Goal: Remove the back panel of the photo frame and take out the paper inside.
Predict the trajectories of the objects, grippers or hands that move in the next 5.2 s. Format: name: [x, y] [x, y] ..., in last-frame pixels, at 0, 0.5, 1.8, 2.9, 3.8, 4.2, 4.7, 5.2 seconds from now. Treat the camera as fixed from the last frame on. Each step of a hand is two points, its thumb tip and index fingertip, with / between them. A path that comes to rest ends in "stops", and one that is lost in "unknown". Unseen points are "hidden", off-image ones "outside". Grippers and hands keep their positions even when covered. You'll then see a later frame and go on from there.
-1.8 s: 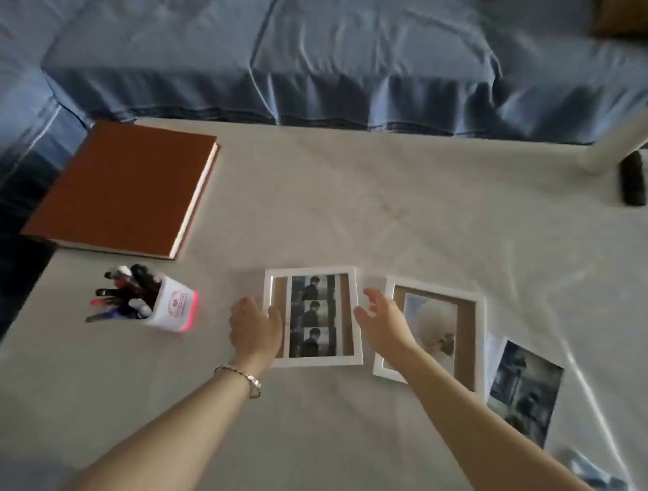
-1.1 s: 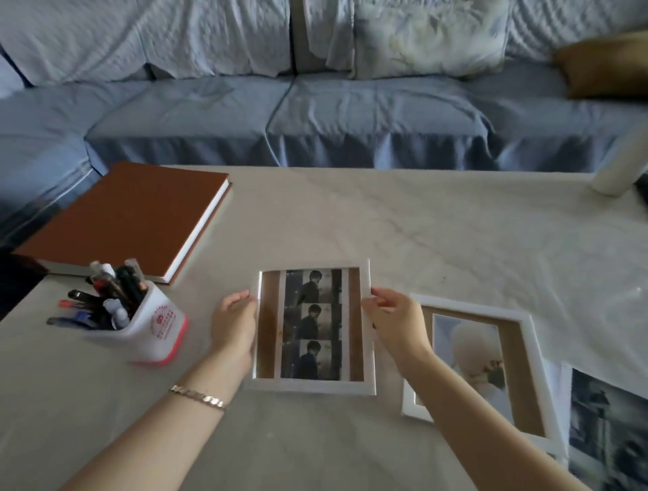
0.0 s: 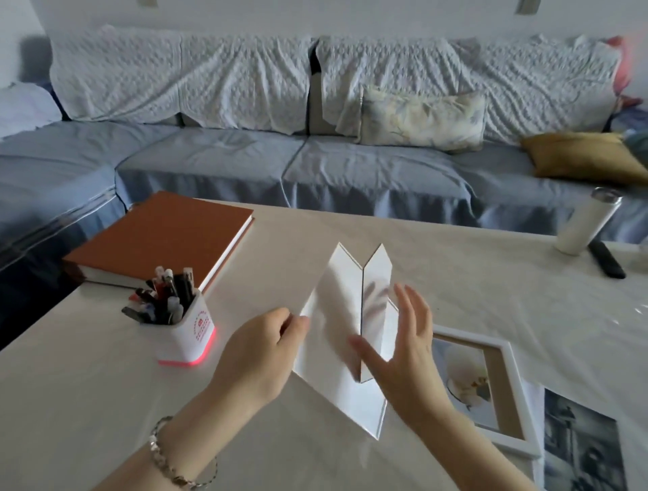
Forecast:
white photo frame: [339, 342] [326, 359] [317, 381] [342, 366] [354, 399] [351, 407] [349, 375] [330, 345]
brown and white back panel with stand: [342, 339] [329, 358] [322, 375] [350, 353] [357, 380] [353, 388] [366, 346] [343, 326]
left hand: [301, 304]/[278, 337] [309, 310]/[280, 335] [269, 348]/[278, 350] [316, 299]/[311, 291] [344, 306]/[331, 311] [333, 318]/[326, 323] [367, 290]/[337, 286] [340, 333]/[309, 354]
right hand: [343, 336]/[384, 277] [324, 352]/[350, 303] [331, 343]/[363, 302] [317, 319]/[319, 288] [339, 323]/[321, 339] [335, 334]/[353, 359] [360, 302]/[353, 321] [351, 302]/[347, 324]

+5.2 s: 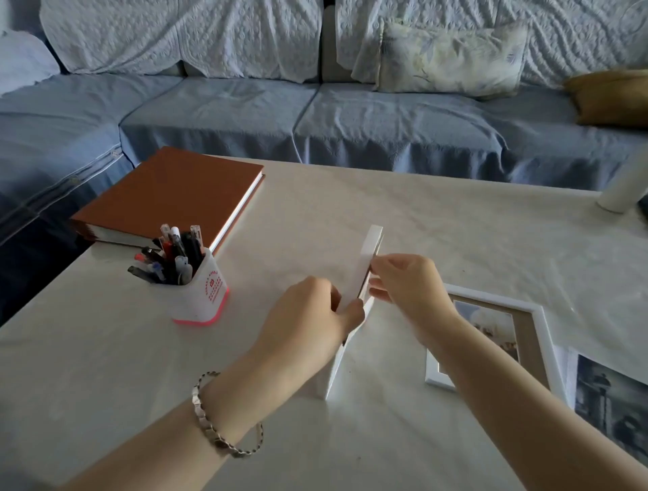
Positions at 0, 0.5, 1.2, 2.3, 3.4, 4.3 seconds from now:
white photo frame: [351, 309] [351, 306] [329, 301] [354, 331] [353, 343] [374, 366]
brown and white back panel with stand: [366, 289] [362, 306] [355, 303] [389, 294] [482, 265] [381, 264]
three-panel portrait photo: hidden hidden hidden [367, 327] [368, 339] [383, 356]
left hand: [361, 296]/[327, 318] [355, 270]/[354, 286] [308, 271]/[311, 275] [316, 347]/[301, 304] [313, 355]/[306, 314] [328, 373]/[324, 327]
right hand: [373, 263]/[369, 286] [350, 277]/[348, 296] [343, 285]/[353, 302] [384, 278]/[382, 279] [524, 271]/[530, 246] [363, 401]/[379, 316]

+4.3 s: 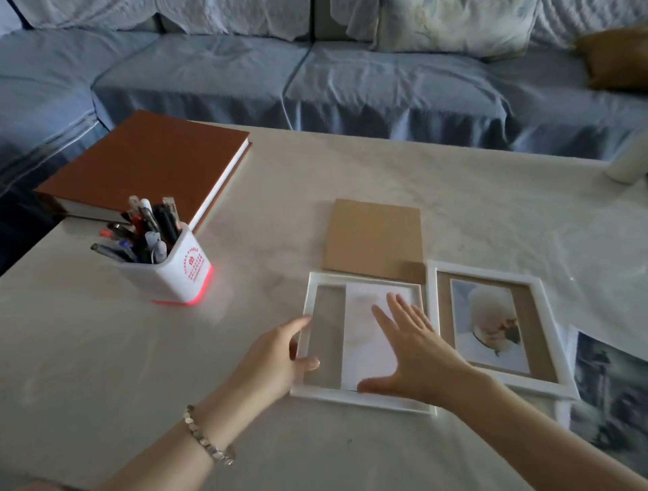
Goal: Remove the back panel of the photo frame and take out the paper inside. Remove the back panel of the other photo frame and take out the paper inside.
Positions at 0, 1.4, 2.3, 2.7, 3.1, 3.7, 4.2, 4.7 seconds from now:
white photo frame: [494, 326] [494, 326] [494, 326] [494, 326] [498, 326] [545, 281] [477, 303] [497, 317]
brown and white back panel with stand: [533, 331] [533, 331] [533, 331] [533, 331] [558, 334] [597, 269] [512, 306] [541, 321]
three-panel portrait photo: [377, 337] [385, 279] [277, 284] [288, 291] stops
left hand: [318, 355]/[314, 306] [323, 348]/[318, 318] [291, 304]/[284, 281] [384, 339]/[388, 319] [422, 332]/[431, 319] [490, 190]/[485, 216] [448, 258]/[447, 279] [483, 256]/[495, 271]
right hand: [354, 385]/[372, 295] [430, 306]/[408, 282] [425, 358]/[409, 339] [528, 357]/[542, 336] [565, 344]/[564, 342] [546, 324]/[541, 291] [478, 323]/[480, 285] [468, 316]/[484, 281]

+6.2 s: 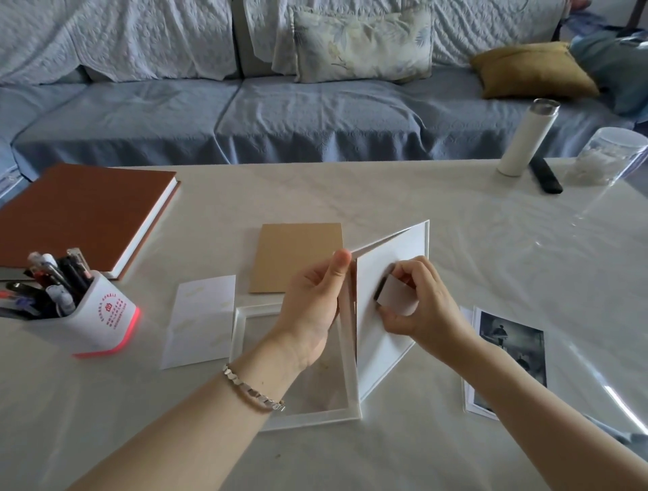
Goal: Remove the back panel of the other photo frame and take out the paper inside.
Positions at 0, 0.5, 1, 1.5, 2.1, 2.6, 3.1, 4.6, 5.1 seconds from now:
white photo frame: [377, 309] [410, 280] [396, 310] [382, 310] [377, 332] [381, 332] [379, 312] [386, 316] [384, 325]
brown and white back panel with stand: [388, 304] [414, 280] [400, 309] [389, 309] [391, 330] [401, 330] [441, 290] [470, 259] [470, 259]
pale photo of person in hat: hidden hidden hidden hidden hidden hidden [399, 314] [408, 302] [401, 306]
left hand: [352, 250]/[371, 271] [376, 314]/[374, 315] [376, 262]/[357, 296] [380, 267]/[354, 298] [351, 305]/[354, 321] [350, 305]/[342, 320] [329, 306]/[326, 324] [334, 309]/[327, 329] [336, 319]/[323, 344]
right hand: [373, 310]/[389, 281] [399, 265]/[421, 249] [411, 277]/[412, 284] [402, 268]/[410, 269] [358, 276]/[389, 266] [367, 279]/[386, 260] [437, 250]/[419, 231] [418, 271]/[427, 257] [372, 326]/[406, 311]

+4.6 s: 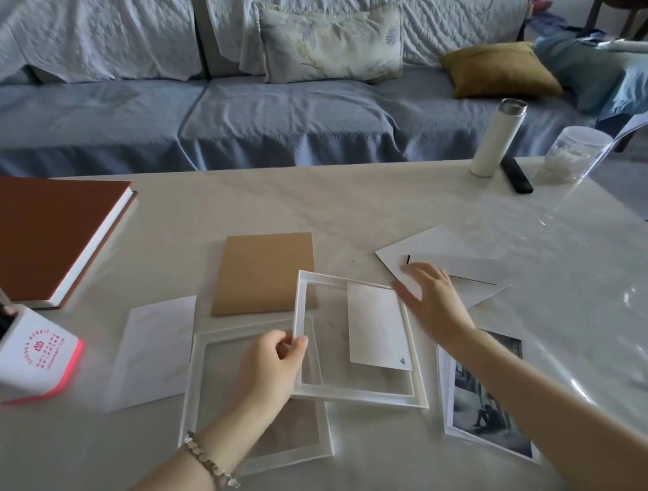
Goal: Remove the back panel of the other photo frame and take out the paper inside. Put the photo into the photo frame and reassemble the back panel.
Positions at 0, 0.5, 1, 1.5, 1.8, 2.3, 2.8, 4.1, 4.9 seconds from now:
white photo frame: [356, 338] [355, 347] [354, 348] [397, 352] [390, 358] stops
pale photo of person in hat: [378, 325] [374, 324] [394, 309] [413, 290] [376, 286] [194, 345] [165, 334] [158, 338] [158, 338]
dark black-and-white photo: [490, 395] [490, 395] [490, 395] [490, 395] [490, 395] [490, 395] [490, 395] [407, 364] [277, 382]
left hand: [302, 332]/[292, 356] [303, 343]/[288, 374] [297, 352]/[297, 382] [355, 356]/[336, 374] [344, 336]/[339, 363] [141, 350]/[150, 363] [151, 349]/[143, 324] [391, 343]/[388, 323] [198, 357]/[191, 327]
right hand: [391, 283]/[400, 267] [343, 348]/[380, 327] [407, 319]/[396, 319] [443, 302]/[430, 307] [406, 312]/[387, 294] [291, 394]/[280, 354] [346, 387]/[334, 371] [403, 320]/[411, 352] [312, 366]/[307, 363]

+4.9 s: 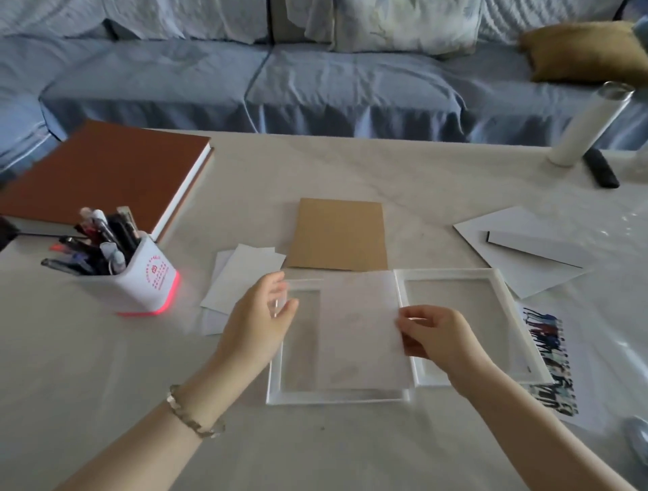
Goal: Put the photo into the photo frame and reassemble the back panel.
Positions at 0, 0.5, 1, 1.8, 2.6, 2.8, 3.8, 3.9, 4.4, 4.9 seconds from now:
brown and white back panel with stand: [338, 234] [338, 234] [338, 234] [338, 234] [359, 206] [358, 216] [382, 301] [385, 302] [447, 312] [432, 313]
dark black-and-white photo: [362, 330] [332, 336] stops
left hand: [294, 297]/[285, 271] [300, 357]/[305, 345] [302, 355]/[302, 345] [306, 348]/[308, 352] [304, 312]/[312, 316] [256, 242]/[292, 266] [316, 326]/[327, 317] [311, 327]/[325, 317] [316, 380]/[324, 324] [319, 382]/[327, 330]
right hand: [395, 321]/[389, 318] [368, 324]/[362, 308] [346, 365]/[346, 347] [372, 262]/[379, 251] [393, 228]/[407, 227] [414, 252]/[439, 249] [400, 288]/[424, 276] [403, 288]/[417, 283] [461, 302]/[463, 300] [443, 297]/[450, 295]

